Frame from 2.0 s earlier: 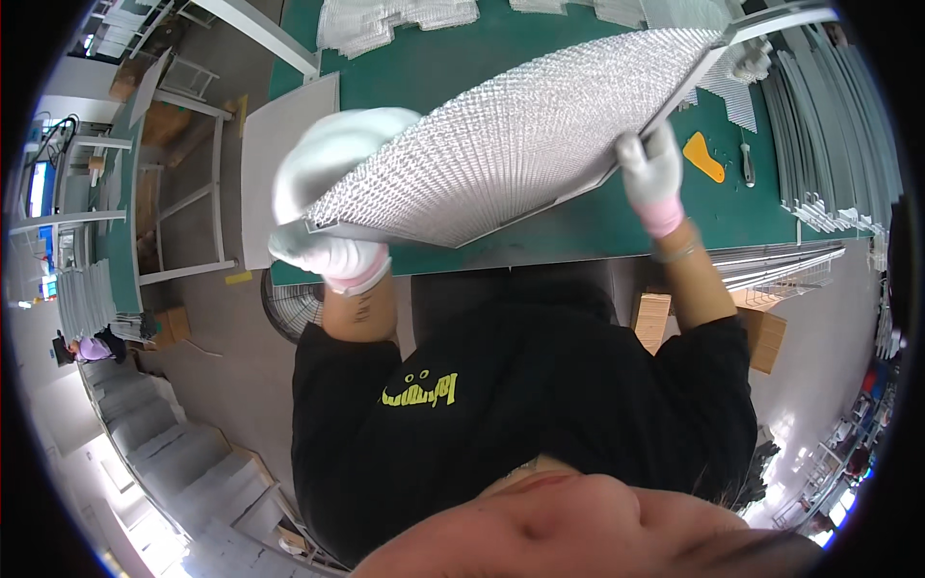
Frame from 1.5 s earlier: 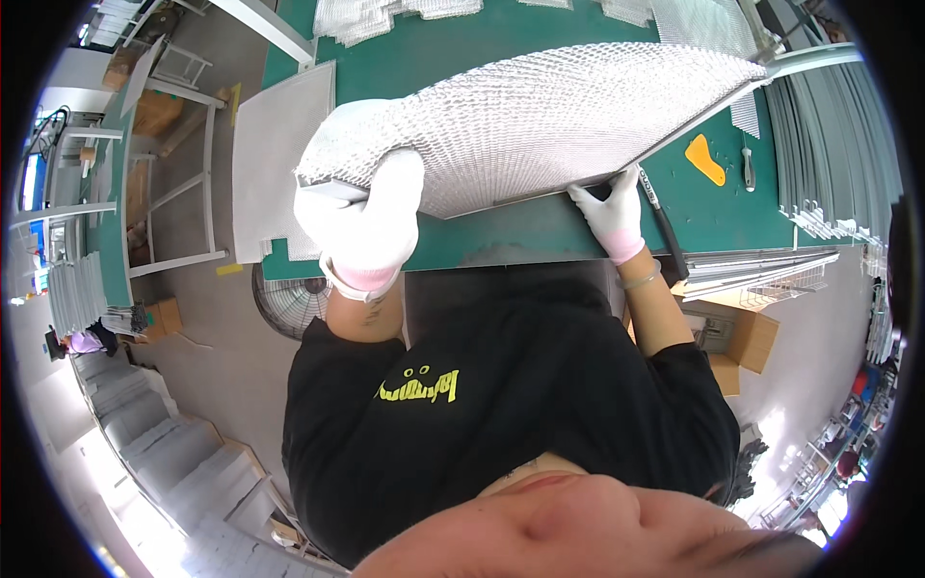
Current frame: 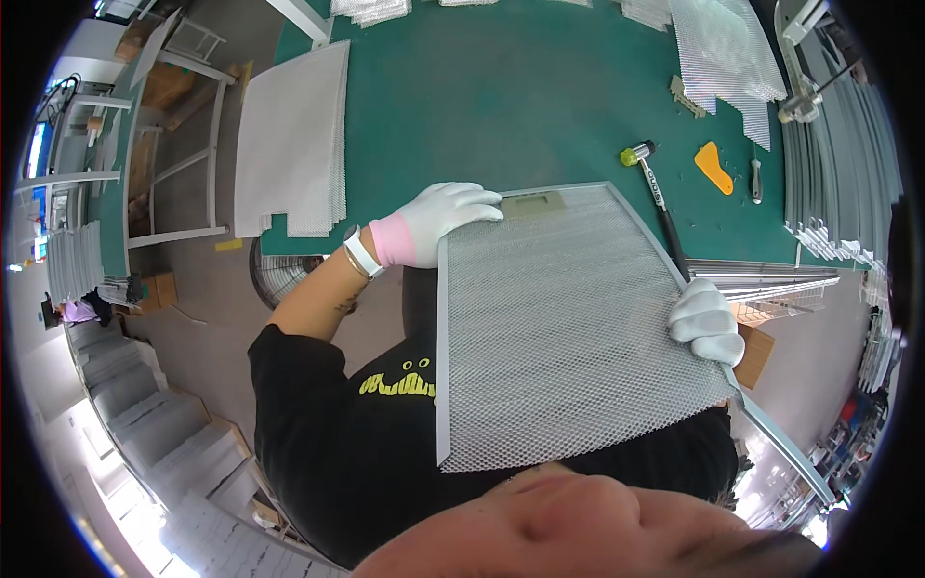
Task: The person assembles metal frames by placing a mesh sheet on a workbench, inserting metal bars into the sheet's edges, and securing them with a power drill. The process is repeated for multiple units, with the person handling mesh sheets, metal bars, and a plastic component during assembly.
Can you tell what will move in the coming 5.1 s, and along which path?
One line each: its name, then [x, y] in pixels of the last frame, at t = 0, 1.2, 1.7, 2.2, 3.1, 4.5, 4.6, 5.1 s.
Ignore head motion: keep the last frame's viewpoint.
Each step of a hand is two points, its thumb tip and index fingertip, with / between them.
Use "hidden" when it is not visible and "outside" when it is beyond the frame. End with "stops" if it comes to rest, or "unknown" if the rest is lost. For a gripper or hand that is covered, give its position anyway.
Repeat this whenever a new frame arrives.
metal-framed mesh filter: [564, 325] [524, 231] [585, 191] [573, 188] [529, 157] [513, 175] [511, 171] [508, 170]
left hand: [479, 251]/[497, 220] [401, 252]/[393, 217] [422, 197]/[417, 169] [422, 146]/[430, 122] [444, 69]/[340, 37] [382, 90]/[342, 58] [383, 96]/[340, 63] [387, 83]/[346, 50]
right hand: [691, 363]/[698, 346] [729, 280]/[707, 238] [716, 203]/[830, 186] [737, 211]/[736, 154] [642, 112]/[556, 53] [556, 103]/[433, 69] [552, 106]/[436, 74] [538, 96]/[441, 64]

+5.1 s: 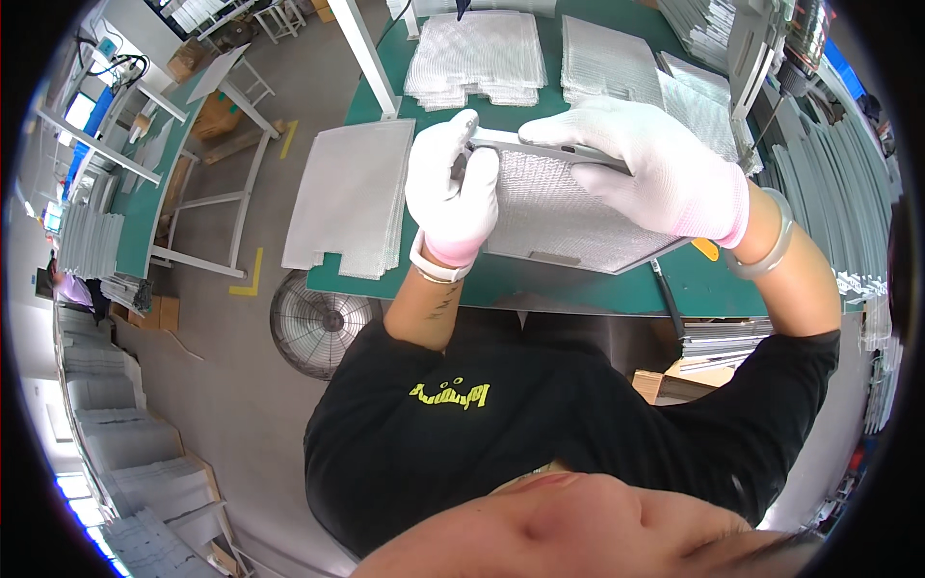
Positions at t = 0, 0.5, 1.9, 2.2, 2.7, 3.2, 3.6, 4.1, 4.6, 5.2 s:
metal-framed mesh filter: [561, 208] [559, 213] [556, 237] [567, 214] [573, 212] [568, 154] [489, 157] [525, 150] [520, 143] [536, 153]
black-handled mallet with yellow-green tip: [661, 280] [661, 280] [661, 280] [661, 280] [661, 280] [650, 260] [672, 264] [662, 238] [646, 225] [814, 203]
left hand: [483, 149]/[463, 120] [498, 157]/[470, 124] [497, 153]/[480, 126] [494, 162]/[487, 141] [495, 175]/[495, 145] [511, 104]/[523, 55] [640, 205]/[673, 207] [625, 172]/[628, 165] [624, 161]/[622, 157] [658, 173]/[661, 126]
right hand: [581, 163]/[537, 137] [590, 173]/[539, 144] [544, 172]/[537, 149] [590, 180]/[597, 153] [631, 186]/[638, 160] [659, 282]/[668, 258] [683, 267]/[677, 239] [652, 254]/[672, 223] [636, 249]/[660, 216] [781, 240]/[804, 190]

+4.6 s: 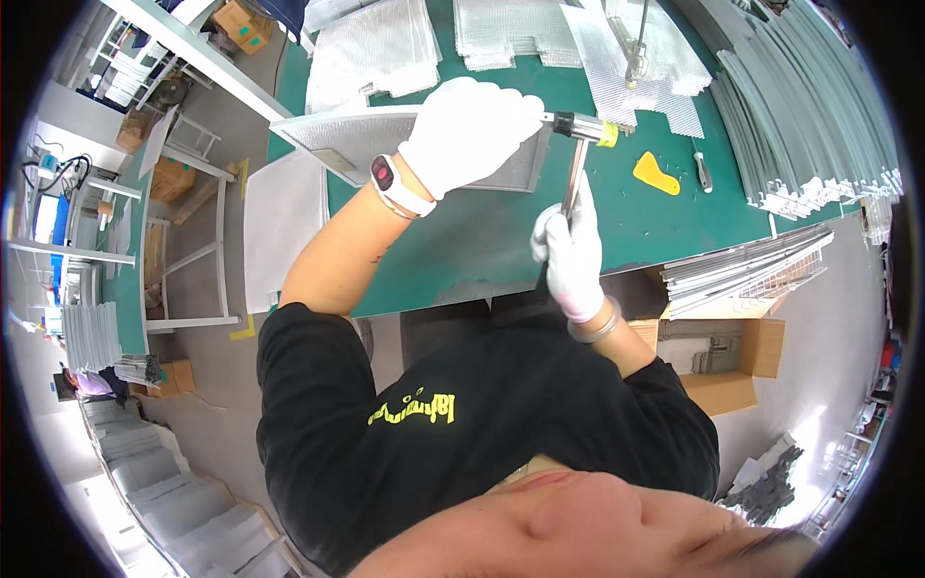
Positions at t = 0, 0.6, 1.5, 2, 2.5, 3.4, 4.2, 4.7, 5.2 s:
metal-framed mesh filter: [397, 142] [418, 146] [409, 155] [409, 148] [411, 140] [416, 135] [410, 137] [444, 240] [489, 283]
black-handled mallet with yellow-green tip: [574, 181] [761, 110] [597, 196] stops
power drill with gray screw feeder: [632, 22] [632, 22] [632, 22] hidden hidden [634, 66] [656, 51] [529, 35] [493, 74]
left hand: [521, 121]/[517, 117] [563, 122]/[546, 69] [560, 142]/[544, 121] [558, 126]/[538, 135] [558, 129]/[561, 117] [561, 120]/[553, 100] [555, 125]/[544, 119] [463, 349]/[460, 337] [457, 235]/[450, 226]
right hand: [563, 213]/[587, 167] [730, 169]/[745, 96] [670, 119]/[679, 78] unknown

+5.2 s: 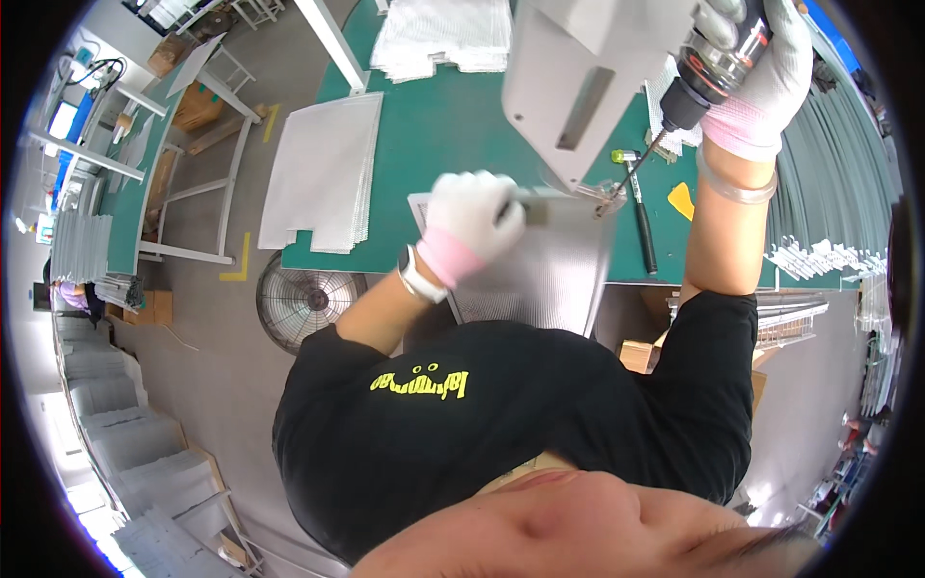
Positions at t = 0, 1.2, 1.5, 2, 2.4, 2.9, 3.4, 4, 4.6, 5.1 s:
metal-framed mesh filter: [528, 263] [573, 307] [580, 310] [593, 320] [585, 301] [577, 278] [822, 218] hidden hidden hidden
power drill with gray screw feeder: [636, 65] [596, 138] [586, 143] [615, 171] [624, 126] outside stops
notched mesh sheet: [321, 169] [321, 169] [321, 169] [321, 169] [321, 169] [321, 169] [321, 169] [315, 173] [323, 126] [504, 192]
left hand: [507, 211]/[502, 201] [544, 292]/[572, 269] [571, 300]/[579, 274] [568, 298]/[579, 272] [575, 295]/[576, 265] [564, 254]/[558, 230] [373, 189]/[344, 161] [342, 231]/[301, 222] [316, 236]/[293, 211] [472, 207]/[472, 189]
right hand: outside [786, 34]/outside [737, 37]/outside [671, 97]/[635, 68] [716, 61]/[691, 41] [797, 89]/[822, 30] [875, 334]/[888, 316] unknown

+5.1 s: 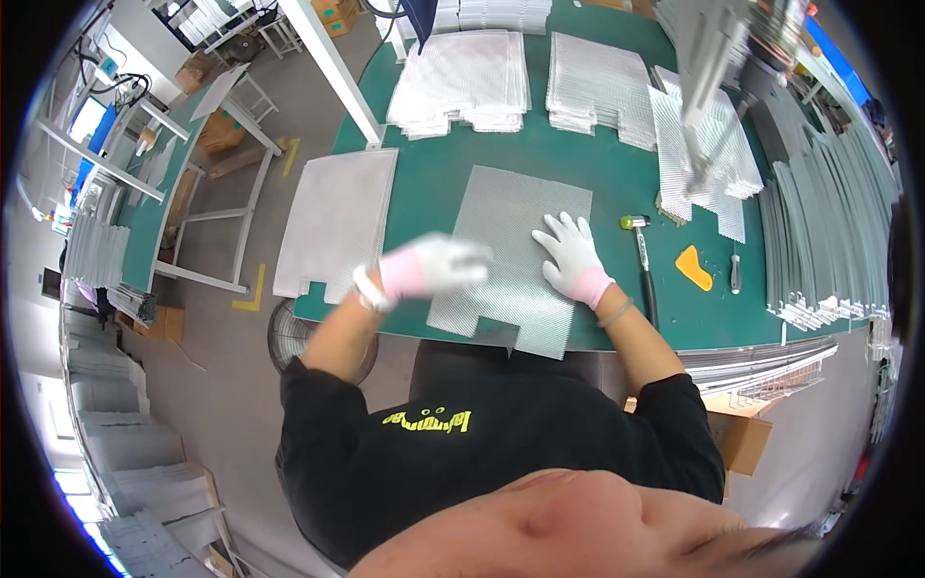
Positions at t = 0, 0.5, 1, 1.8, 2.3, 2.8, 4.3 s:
notched mesh sheet: [462, 77] [459, 76] [448, 48] [514, 259] [515, 257] [514, 258] [522, 244]
left hand: [480, 275]/[482, 254] [426, 114]/[398, 90] [372, 54]/[378, 51] [461, 302]/[433, 262] [464, 309]/[454, 276] [463, 310]/[453, 277] [472, 278]/[467, 239]
right hand: [548, 264]/[538, 232] [546, 260]/[535, 229] [547, 257]/[536, 227] [567, 301]/[607, 253] [562, 305]/[592, 261] [561, 308]/[583, 268] [609, 51]/[615, 44]

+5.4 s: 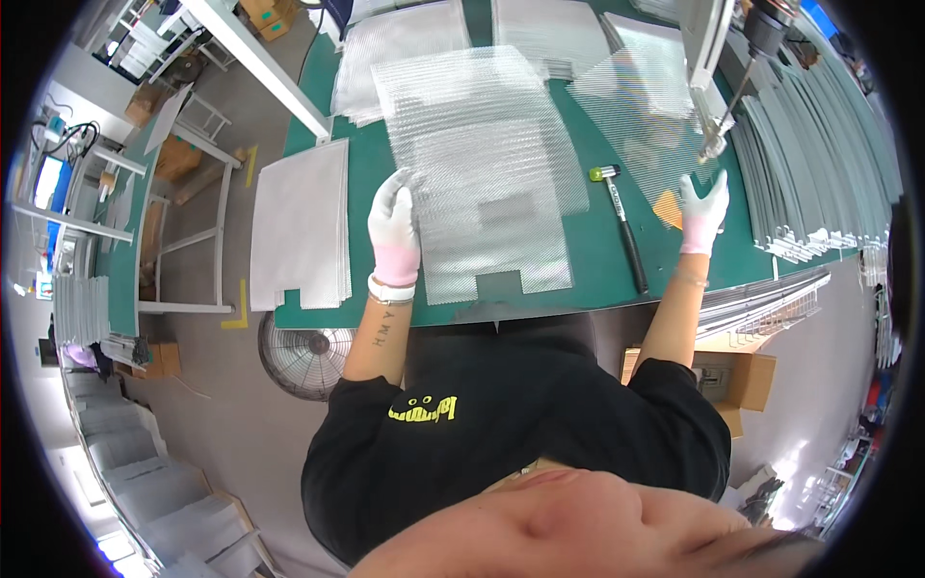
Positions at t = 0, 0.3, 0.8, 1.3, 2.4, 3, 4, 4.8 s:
notched mesh sheet: [480, 142] [488, 153] [476, 177] [476, 174] [473, 175] [510, 176] [407, 165] [395, 160]
notched mesh sheet: [480, 142] [488, 153] [476, 177] [476, 174] [475, 178] [513, 179] [476, 196] [602, 195]
notched mesh sheet: [643, 123] [645, 121] [656, 110] [664, 125] [732, 95] [691, 94] stops
left hand: [403, 191]/[405, 175] [394, 197]/[395, 178] [376, 224]/[379, 203] [374, 226]/[376, 204] [366, 230]/[369, 208] [411, 231]/[414, 203] [366, 288]/[409, 212] [387, 267]/[412, 205]
right hand: [675, 175]/[711, 166] [691, 181]/[710, 168] [719, 164]/[727, 147] [718, 172]/[715, 151] [719, 148]/[730, 124] [586, 229]/[629, 178] [544, 203]/[571, 155] [539, 180]/[506, 169]

